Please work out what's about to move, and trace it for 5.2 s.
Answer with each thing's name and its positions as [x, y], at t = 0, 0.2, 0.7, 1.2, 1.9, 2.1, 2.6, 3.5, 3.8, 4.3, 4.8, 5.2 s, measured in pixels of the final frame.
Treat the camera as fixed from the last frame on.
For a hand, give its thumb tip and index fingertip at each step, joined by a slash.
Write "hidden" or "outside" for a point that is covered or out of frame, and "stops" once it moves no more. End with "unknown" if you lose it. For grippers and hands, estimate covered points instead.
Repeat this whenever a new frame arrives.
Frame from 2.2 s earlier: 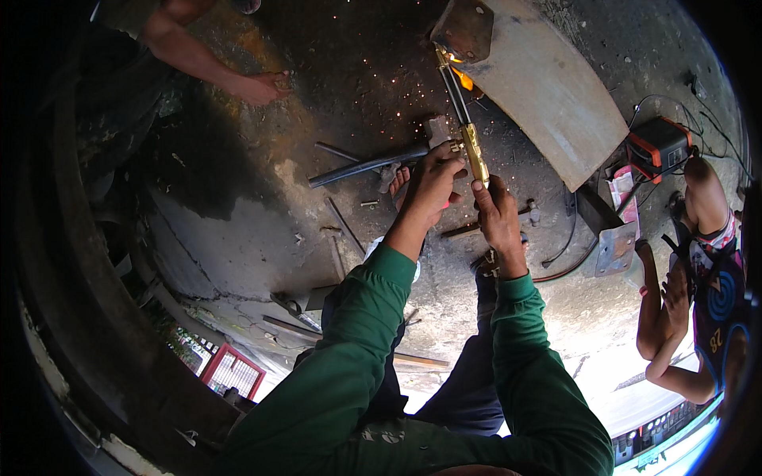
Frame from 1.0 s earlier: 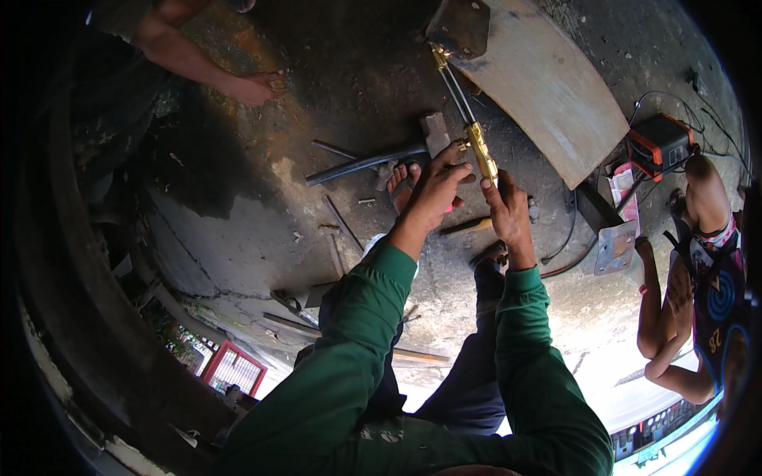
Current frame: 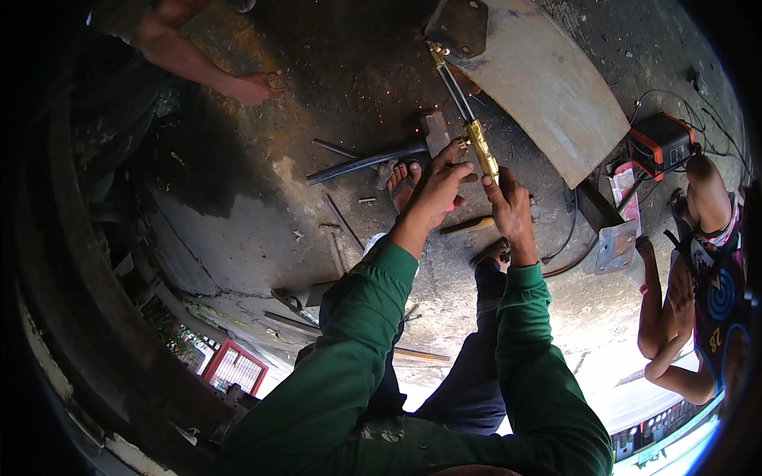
brass gas cutting torch: [481, 148] [482, 148] [493, 147] stops
right hand: [487, 176]/[492, 172] [487, 177]/[492, 173] [500, 171]/[488, 173] [508, 171]/[488, 176] stops

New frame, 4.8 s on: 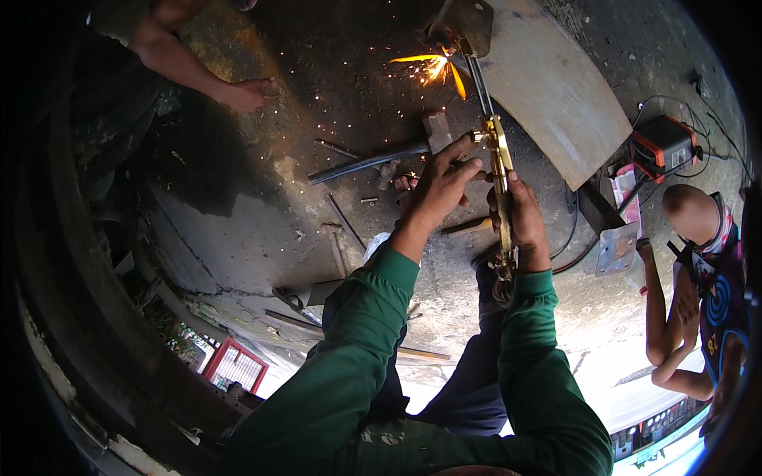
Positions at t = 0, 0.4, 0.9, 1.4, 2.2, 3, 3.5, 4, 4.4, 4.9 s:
brass gas cutting torch: [497, 146] [494, 147] [491, 148] [502, 166] [478, 160] [465, 156] stops
left hand: [479, 161]/[470, 139] [476, 161]/[466, 138] [476, 164]/[468, 137] [482, 185]/[475, 152] [475, 188]/[453, 148] [462, 184]/[443, 144] [459, 181]/[445, 145] stops
right hand: [512, 172]/[491, 180] [510, 170]/[485, 178] [504, 172]/[482, 177] [499, 199]/[487, 193] [497, 182]/[466, 188] [479, 174]/[452, 177] stops

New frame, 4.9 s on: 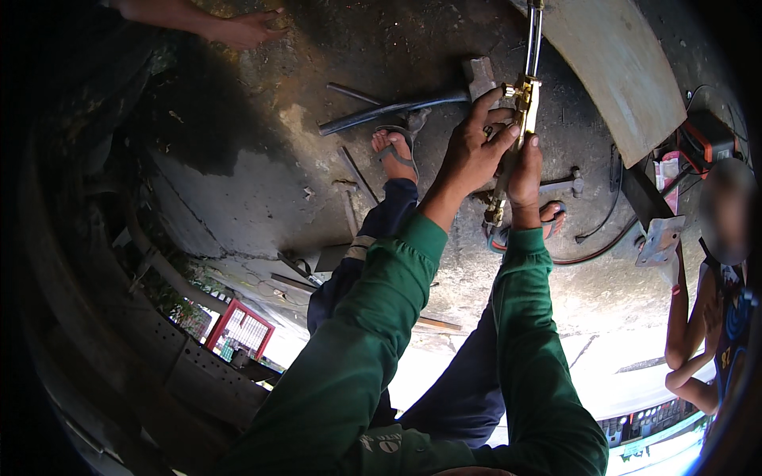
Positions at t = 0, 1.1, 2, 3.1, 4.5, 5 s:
brass gas cutting torch: [525, 111] [523, 109] [522, 106] [518, 101] [515, 86] [510, 82]
left hand: [516, 130]/[503, 91] [512, 125]/[500, 93] [513, 127]/[500, 91] [510, 123]/[489, 89] [499, 104]/[484, 79] [492, 97]/[479, 74]
right hand: [536, 133]/[504, 137] [532, 133]/[505, 139] [534, 131]/[508, 137] [521, 135]/[522, 136] [513, 121]/[517, 127] [505, 119]/[515, 129]

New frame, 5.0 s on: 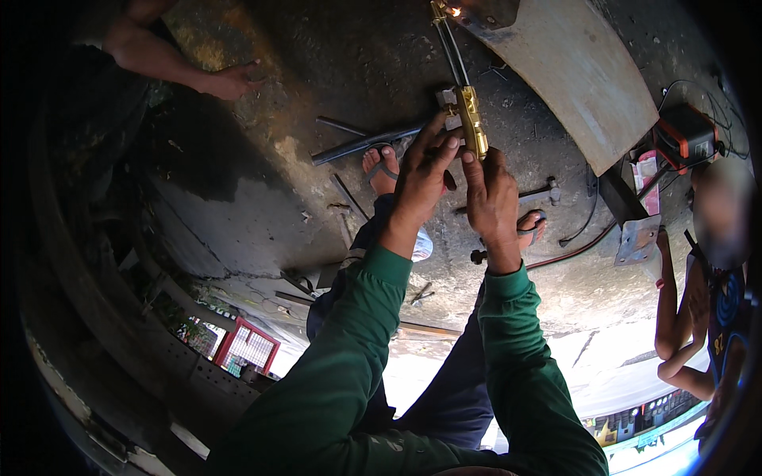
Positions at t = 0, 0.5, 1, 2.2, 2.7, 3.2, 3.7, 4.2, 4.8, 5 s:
brass gas cutting torch: [472, 118] [475, 120] [477, 120] [510, 118] [508, 116] [504, 117] [502, 119] [503, 119] [497, 127] [493, 129]
left hand: [452, 138]/[445, 112] [458, 141]/[447, 114] [460, 142]/[449, 115] [496, 145]/[477, 100] [497, 146]/[473, 104] [493, 147]/[472, 102] [489, 146]/[470, 101] [489, 146]/[470, 103] [487, 151]/[468, 110] [483, 152]/[464, 110]
right hand: [467, 154]/[480, 158] [473, 153]/[483, 155] [476, 153]/[484, 160] [531, 144]/[511, 166] [529, 141]/[509, 166] [527, 142]/[505, 166] [521, 144]/[500, 164] [522, 146]/[501, 165] [515, 150]/[490, 167] [507, 150]/[480, 164]

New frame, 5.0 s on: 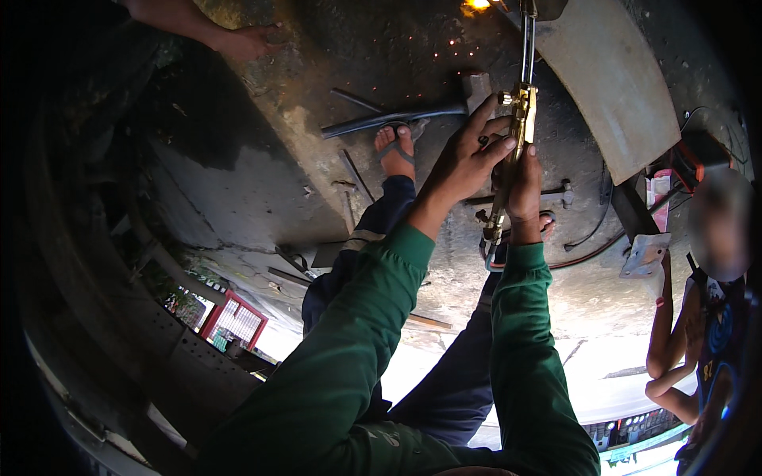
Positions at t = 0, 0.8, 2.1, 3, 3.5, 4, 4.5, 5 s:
brass gas cutting torch: [523, 120] [522, 129] [546, 206] [541, 201] [538, 197] [528, 135] [519, 111] [519, 110]
left hand: [513, 141]/[496, 97] [508, 138]/[498, 105] [554, 210]/[545, 190] [548, 201]/[539, 181] [544, 196]/[535, 177] [524, 154]/[512, 116] [513, 132]/[497, 91] [502, 129]/[495, 90]
right hand: [534, 144]/[503, 155] [536, 159]/[499, 157] [561, 231]/[516, 233] [558, 225]/[511, 228] [556, 221]/[509, 224] [545, 161]/[506, 167] [534, 136]/[505, 155] [533, 135]/[504, 153]

